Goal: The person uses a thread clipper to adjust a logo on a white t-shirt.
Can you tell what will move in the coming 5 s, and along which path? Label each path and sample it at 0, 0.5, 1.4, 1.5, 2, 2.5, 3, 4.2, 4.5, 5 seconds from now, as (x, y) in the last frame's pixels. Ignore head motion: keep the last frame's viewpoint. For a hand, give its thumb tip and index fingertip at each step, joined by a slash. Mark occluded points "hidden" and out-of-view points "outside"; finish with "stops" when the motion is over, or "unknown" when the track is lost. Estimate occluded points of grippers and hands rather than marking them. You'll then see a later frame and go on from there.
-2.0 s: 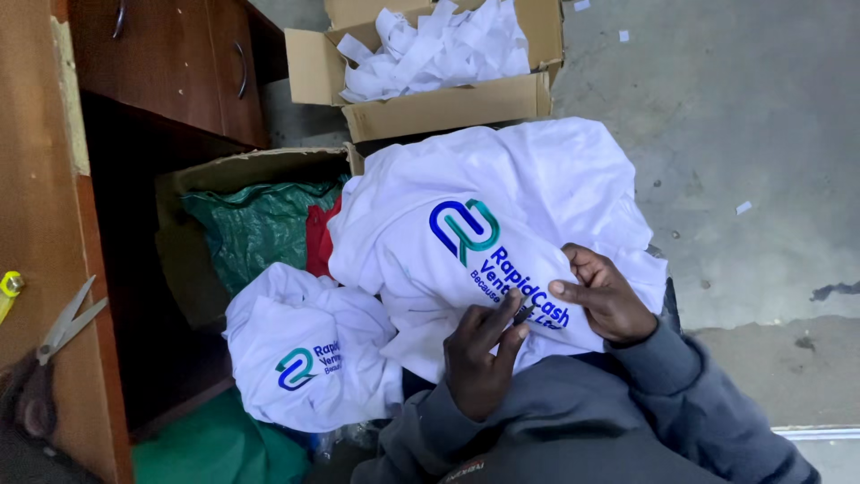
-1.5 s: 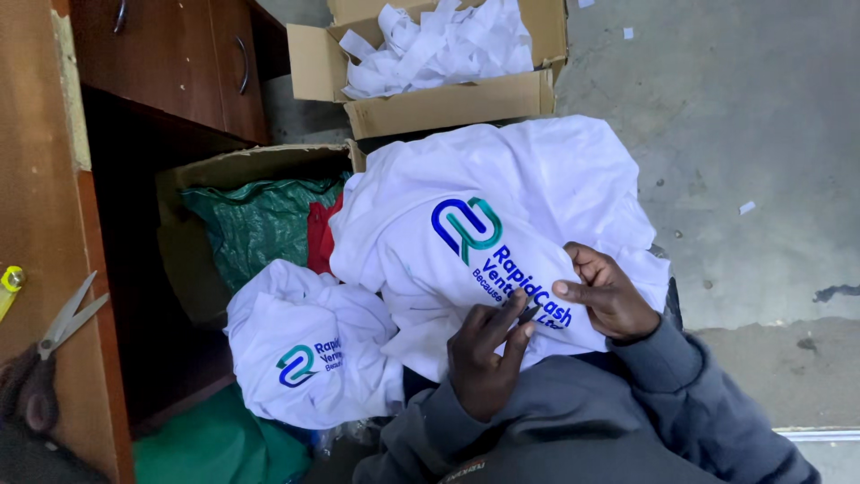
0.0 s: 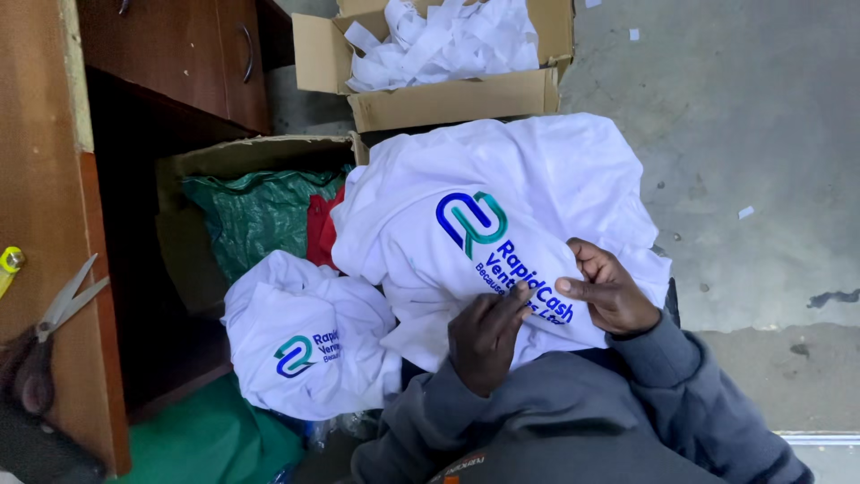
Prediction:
small metal thread clipper: (519, 304) (512, 298) (512, 299) (512, 299) (513, 299) (519, 301) (543, 315) (548, 312) stops
left hand: (528, 313)/(526, 286) (518, 311)/(510, 281) (518, 311)/(510, 280) (516, 310)/(509, 279) (518, 314)/(510, 283) (521, 312)/(513, 284) (547, 328)/(541, 296) stops
right hand: (553, 281)/(554, 265) (557, 283)/(550, 261) (557, 286)/(551, 264) (557, 286)/(550, 264) (559, 285)/(550, 261) (555, 262)/(548, 261) (558, 245)/(559, 259) stops

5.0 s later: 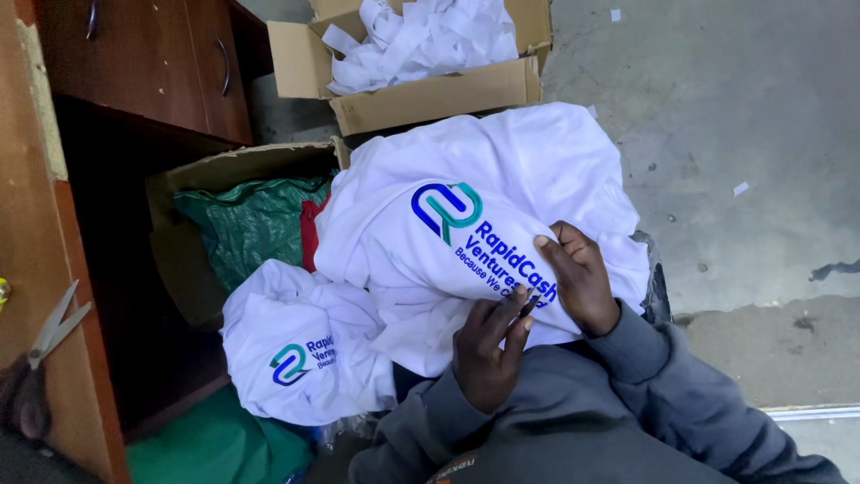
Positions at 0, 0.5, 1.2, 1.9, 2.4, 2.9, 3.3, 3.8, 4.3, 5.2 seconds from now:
small metal thread clipper: (525, 308) (525, 309) (524, 307) (523, 303) (522, 301) (519, 299) (518, 295) (522, 299) (522, 298) (501, 290)
left hand: (527, 322)/(521, 290) (528, 320)/(522, 291) (526, 319)/(522, 287) (524, 316)/(523, 290) (521, 311)/(523, 285) (516, 302)/(523, 287) (509, 303)/(522, 288) (524, 302)/(529, 283) (524, 297)/(529, 287) (498, 297)/(503, 273)
right hand: (538, 237)/(542, 254) (537, 235)/(542, 251) (537, 236)/(545, 252) (538, 236)/(541, 252) (538, 235)/(545, 257) (528, 236)/(527, 259) (527, 232)/(529, 258) (526, 235)/(526, 258) (530, 233)/(529, 256) (523, 235)/(517, 261)

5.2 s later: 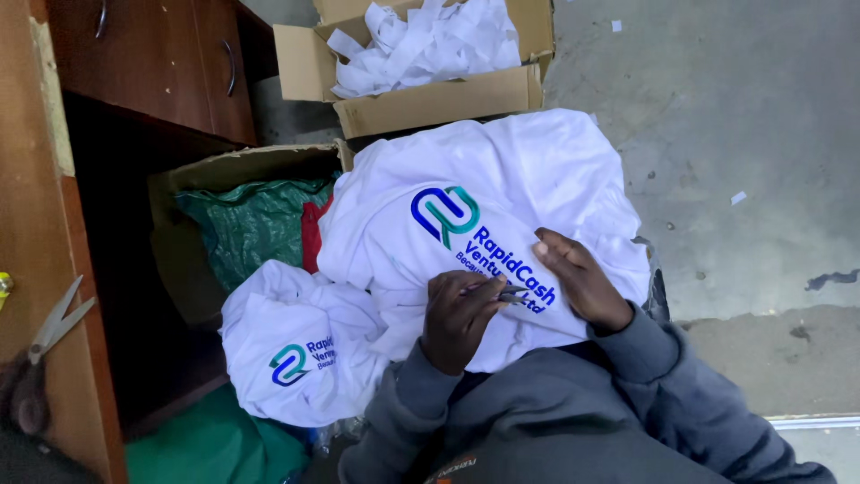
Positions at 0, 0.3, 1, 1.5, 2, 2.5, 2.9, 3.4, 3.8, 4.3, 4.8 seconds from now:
small metal thread clipper: (505, 293) (502, 291) (522, 317) (523, 316) (522, 317) (522, 316) (521, 316) (521, 310) (518, 309) (521, 314) (510, 335)
left hand: (502, 301)/(507, 276) (501, 303)/(499, 275) (521, 334)/(515, 303) (524, 333)/(517, 302) (522, 332)/(518, 303) (522, 332)/(517, 303) (521, 332)/(518, 302) (521, 325)/(523, 303) (517, 323)/(517, 299) (521, 329)/(516, 302) (535, 345)/(525, 317)
right hand: (528, 239)/(521, 265) (504, 266)/(511, 272) (521, 263)/(521, 263) (521, 261)/(521, 261) stops

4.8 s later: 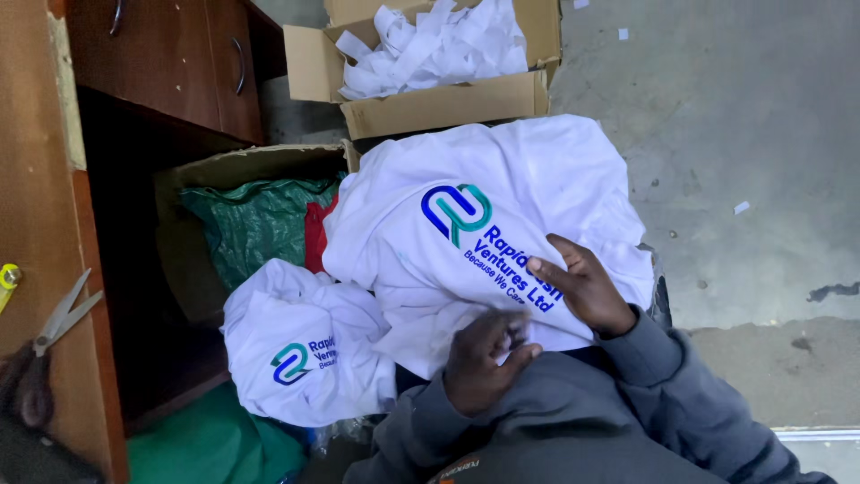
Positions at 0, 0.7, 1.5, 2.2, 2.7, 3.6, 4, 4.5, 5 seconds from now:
small metal thread clipper: (512, 336) hidden hidden hidden hidden hidden hidden (336, 168) (552, 387)
white t-shirt with RapidCash logo: (469, 242) (470, 241) (462, 175) (368, 293) (322, 350) (308, 338) stops
white t-shirt with RapidCash logo: hidden hidden hidden hidden (435, 151) (435, 151) (424, 169) (375, 161) (489, 284)
left hand: (537, 347)/(527, 319) (434, 245)/(423, 210) (340, 211)/(336, 188) unknown
right hand: (531, 262)/(522, 260) (518, 252)/(496, 250) (506, 189)/(491, 183) (489, 266)/(486, 236) (489, 266)/(486, 237) (483, 273)/(478, 252) unknown

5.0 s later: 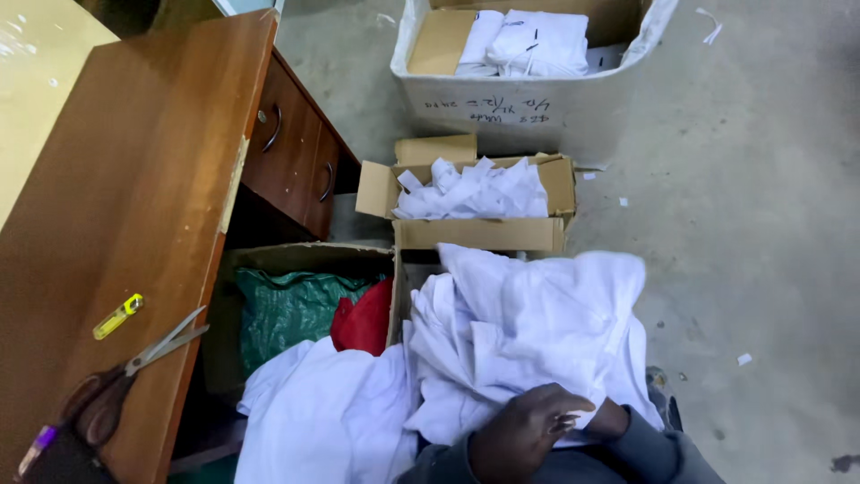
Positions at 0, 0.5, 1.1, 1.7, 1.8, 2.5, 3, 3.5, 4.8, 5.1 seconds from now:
small metal thread clipper: (564, 421) (545, 423) (516, 427) (574, 442) (552, 432) (507, 340) (527, 346) (521, 339) (529, 345) (531, 341)
white t-shirt with RapidCash logo: (517, 329) (512, 330) (505, 336) (508, 344) (506, 336) (511, 311) (510, 306) stops
left hand: (560, 417)/(590, 407) (449, 332)/(455, 321) (526, 367)/(518, 366) (579, 432)/(587, 416) (556, 423)/(568, 400) (497, 336)/(503, 316) (536, 334)/(532, 336) (517, 349)/(523, 320) (527, 349)/(534, 328) (523, 346)/(532, 330)
right hand: (566, 338)/(541, 338) (561, 360)/(539, 370) (539, 414)/(576, 413) (575, 362)/(553, 348) (573, 344)/(545, 342) (556, 329)/(534, 319) (545, 332)/(544, 345) (552, 312)/(549, 338) (545, 323)/(547, 340) (543, 323)/(546, 339)

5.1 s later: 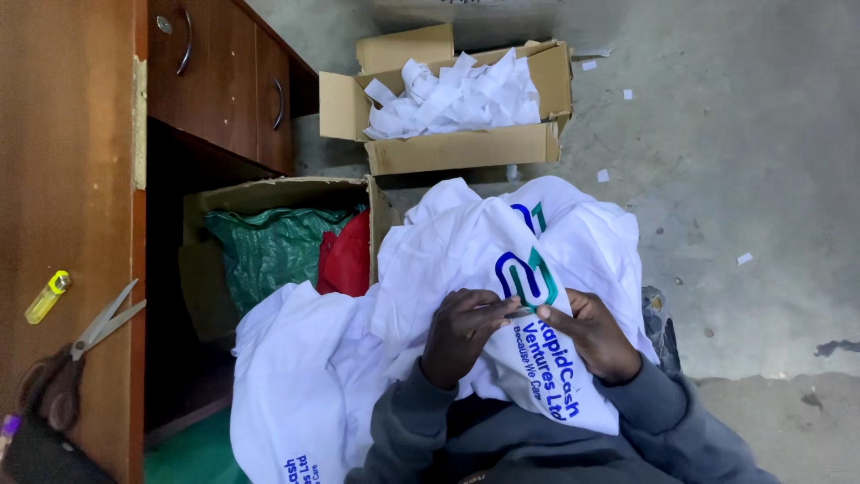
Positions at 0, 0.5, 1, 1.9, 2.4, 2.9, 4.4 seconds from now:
small metal thread clipper: (517, 313) (513, 315) (539, 373) (501, 331) (502, 330) (504, 331) (503, 323)
left hand: (509, 319)/(518, 300) (504, 320)/(512, 301) (540, 373)/(536, 351) (497, 340)/(498, 318) (500, 334)/(502, 313) (502, 339)/(502, 315) (513, 332)/(508, 298)
right hand: (529, 300)/(532, 316) (538, 309)/(522, 308) (559, 311)/(530, 297) (539, 300)/(527, 267) (539, 301)/(524, 269) stops

